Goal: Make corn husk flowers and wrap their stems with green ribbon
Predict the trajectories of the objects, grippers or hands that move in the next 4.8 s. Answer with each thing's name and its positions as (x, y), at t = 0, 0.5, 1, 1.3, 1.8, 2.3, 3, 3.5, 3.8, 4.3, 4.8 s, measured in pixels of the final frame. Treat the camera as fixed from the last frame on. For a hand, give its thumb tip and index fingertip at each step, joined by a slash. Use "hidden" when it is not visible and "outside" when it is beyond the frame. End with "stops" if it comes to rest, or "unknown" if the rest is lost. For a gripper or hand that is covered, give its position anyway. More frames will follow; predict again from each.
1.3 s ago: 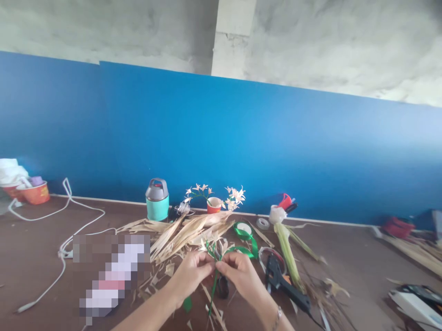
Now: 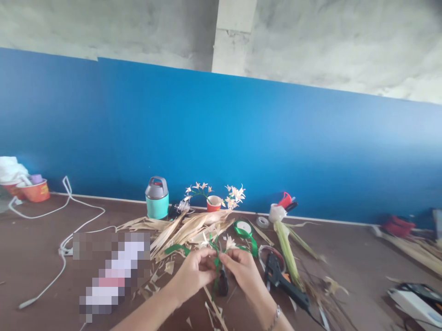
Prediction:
left hand: (218, 277)/(219, 257) (216, 276)/(222, 259) (216, 278)/(221, 262) (217, 277)/(219, 260) (218, 275)/(217, 259) (216, 277)/(218, 261) (215, 277)/(219, 260) (215, 277)/(220, 262) (215, 277)/(221, 264) (218, 269)/(216, 264) (217, 266)/(211, 264)
right hand: (219, 253)/(228, 267) (220, 253)/(228, 267) (219, 254)/(229, 269) (221, 251)/(227, 263) (222, 249)/(228, 262) (220, 253)/(227, 266) (221, 253)/(228, 266) (221, 253)/(228, 267) (219, 257)/(226, 269) (214, 260)/(223, 274) (214, 260)/(219, 270)

